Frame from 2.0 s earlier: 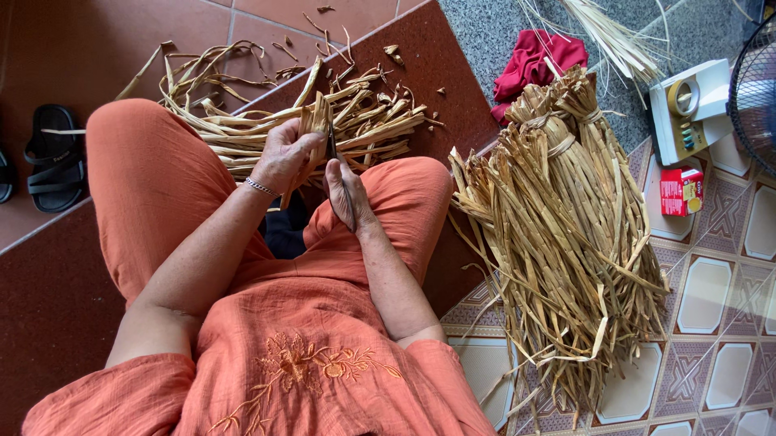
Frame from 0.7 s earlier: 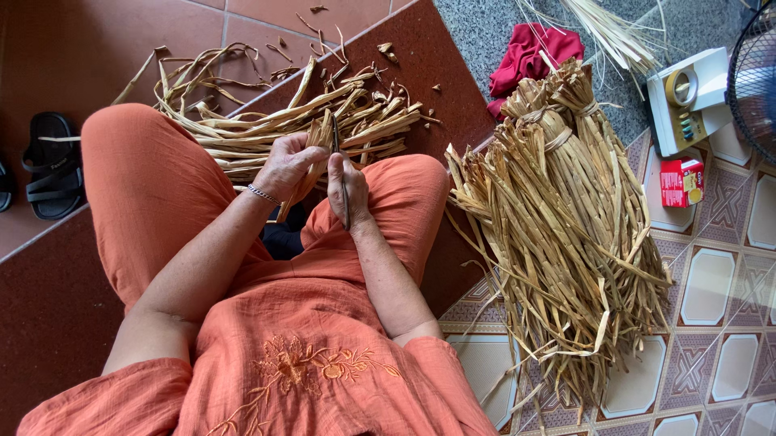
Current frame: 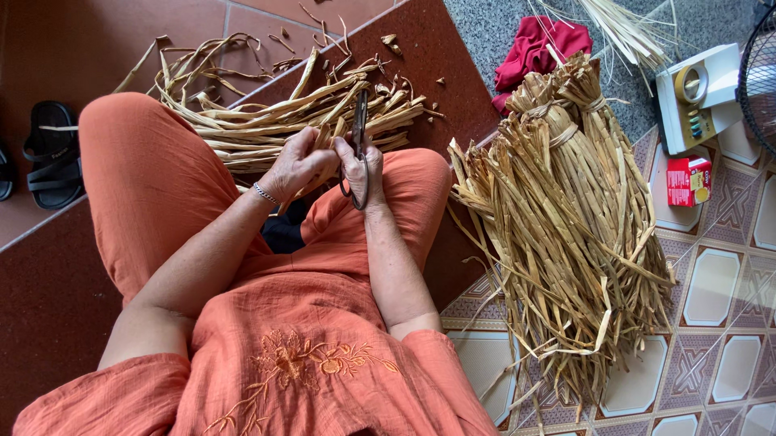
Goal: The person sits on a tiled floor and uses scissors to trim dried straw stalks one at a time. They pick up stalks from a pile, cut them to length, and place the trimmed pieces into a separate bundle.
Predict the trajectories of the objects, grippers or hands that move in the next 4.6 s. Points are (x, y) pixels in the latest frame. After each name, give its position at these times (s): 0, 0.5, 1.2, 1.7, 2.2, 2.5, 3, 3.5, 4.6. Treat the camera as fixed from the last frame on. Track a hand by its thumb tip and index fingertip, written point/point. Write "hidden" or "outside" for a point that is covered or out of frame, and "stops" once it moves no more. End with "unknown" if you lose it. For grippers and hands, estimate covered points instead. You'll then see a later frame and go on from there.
metal scissors: (359, 139) (367, 145) (507, 220) (521, 273) (529, 292) (508, 241) (390, 158) (407, 159) (433, 155)
long dried straw stalks: (325, 143) (334, 147) (356, 140) (359, 137) (361, 178) (354, 172) (337, 178) (322, 188) (312, 189)
left hand: (329, 152)/(325, 145) (338, 142)/(338, 132) (263, 77)/(281, 78) (222, 14)/(245, 10) (266, 3)/outside (338, 73)/(342, 62) (368, 129)/(364, 116) (364, 122)/(372, 120) (355, 145)/(358, 138)
right hand: (336, 136)/(337, 141) (346, 134)/(346, 141) (506, 202)/(490, 203) (529, 257)/(515, 258) (527, 271)/(550, 278) (502, 223)/(528, 207) (391, 164)/(374, 151) (417, 160)/(395, 138) (435, 160)/(419, 141)

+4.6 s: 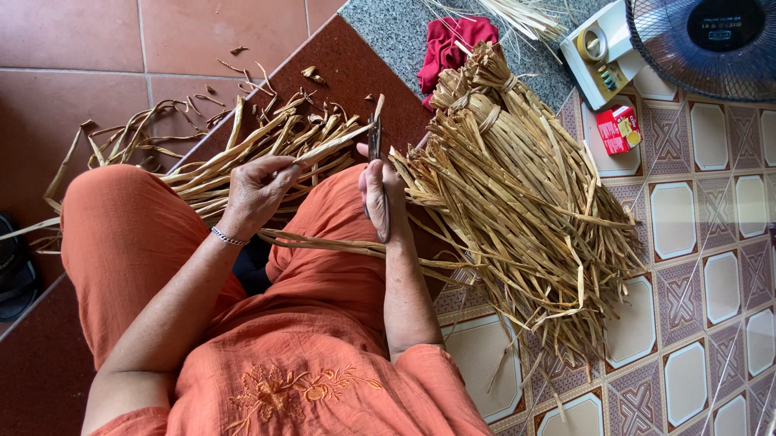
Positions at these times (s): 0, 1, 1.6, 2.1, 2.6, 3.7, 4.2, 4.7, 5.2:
metal scissors: (375, 160) (313, 199) (252, 207) (274, 172) hidden (475, 236) (381, 195) (329, 154) (339, 144)
long dried straw stalks: (269, 224) (274, 219) (236, 200) (260, 172) (477, 195) (553, 206) (553, 206) hidden hidden
left hand: (298, 170)/(299, 163) (254, 150)/(262, 123) (205, 141)/(203, 124) (245, 183)/(257, 154) (417, 250)/(416, 242) (446, 211)/(449, 193) (369, 159)/(363, 179) (206, 131)/(202, 123) (213, 148)/(210, 148)
right hand: (376, 164)/(359, 150) (283, 219)/(295, 192) (234, 227)/(250, 207) (261, 181)/(262, 174) unknown

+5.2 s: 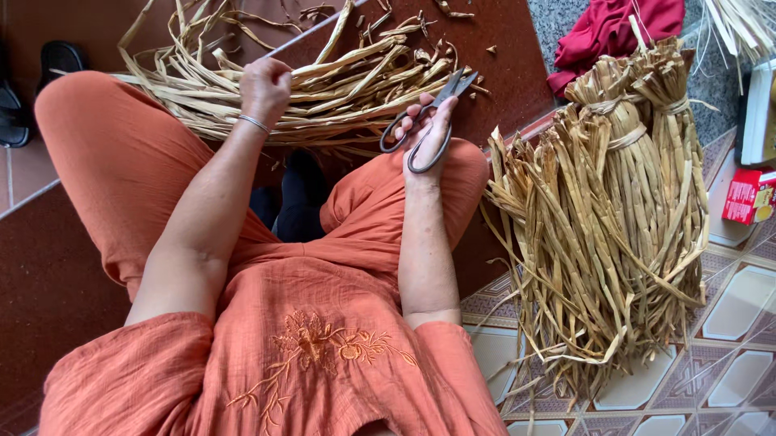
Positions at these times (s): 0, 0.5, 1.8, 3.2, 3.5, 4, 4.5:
metal scissors: (433, 111) (424, 109) (384, 115) (371, 125) (401, 119) (442, 124) (431, 115)
small bunch of dried straw stalks: hidden hidden (322, 110) (323, 142) (321, 132) (334, 98) (359, 104)
left hand: (297, 64)/(294, 64) (341, 95)/(336, 89) (339, 64)/(342, 63) (360, 95)/(359, 101) (345, 82)/(345, 94) (351, 97)/(344, 93) (359, 114)/(366, 106)
right hand: (458, 104)/(425, 99) (422, 85)/(411, 88) (372, 111)/(365, 97) (366, 119)/(361, 114) (424, 109)/(383, 103) (474, 123)/(437, 101) (414, 95)/(420, 90)

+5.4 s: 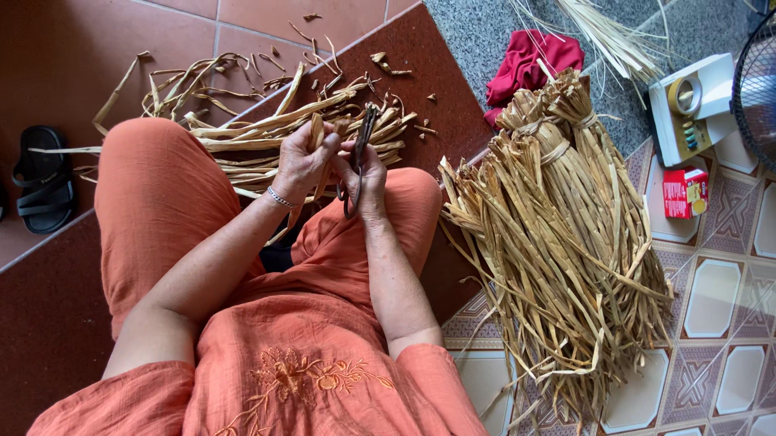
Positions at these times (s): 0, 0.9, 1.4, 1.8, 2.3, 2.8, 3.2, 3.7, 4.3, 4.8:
metal scissors: (360, 155) (339, 159) (353, 152) (390, 162) (386, 158) (386, 152) (361, 150) (348, 150) (386, 152) (334, 154)
small bunch of dried straw stalks: (313, 148) (305, 147) (306, 156) (264, 116) (301, 124) (314, 177) (317, 149) (311, 150) (310, 168) (292, 154)
left hand: (335, 136)/(333, 133) (326, 133)/(325, 135) (325, 136)/(328, 144) (293, 91)/(285, 91) (317, 120)/(312, 120) (335, 180)/(334, 175) (340, 147)/(338, 136) (331, 139)/(325, 129) (336, 159)/(335, 155) (317, 131)/(312, 126)
right hand: (332, 155)/(341, 143) (336, 156)/(329, 163) (360, 149)/(337, 156) (420, 153)/(377, 146) (381, 141)/(370, 142) (359, 146)/(368, 137) (329, 160)/(340, 144) (326, 156)/(334, 144) (359, 146)/(371, 137) (325, 150)/(319, 146)

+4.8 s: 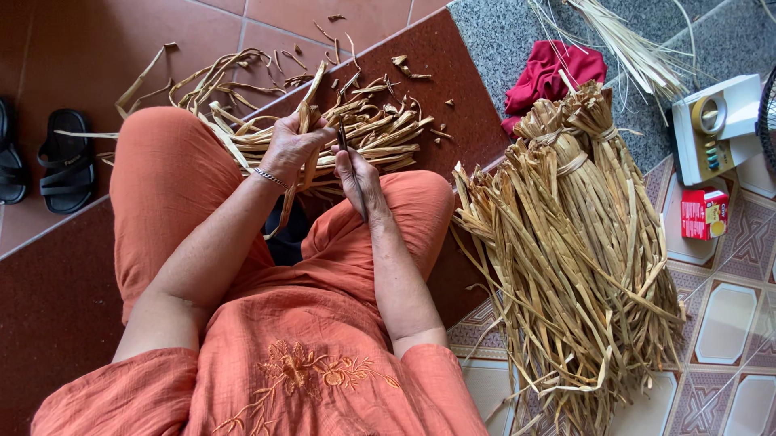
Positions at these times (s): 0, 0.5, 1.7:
metal scissors: (347, 154) (349, 156) (390, 155)
small bunch of dried straw stalks: (306, 151) (310, 153) (301, 129)
left hand: (332, 130)/(326, 126) (335, 133)/(333, 134) (304, 127)/(308, 121)
right hand: (338, 150)/(332, 145) (343, 151)/(342, 161) (415, 146)/(373, 149)

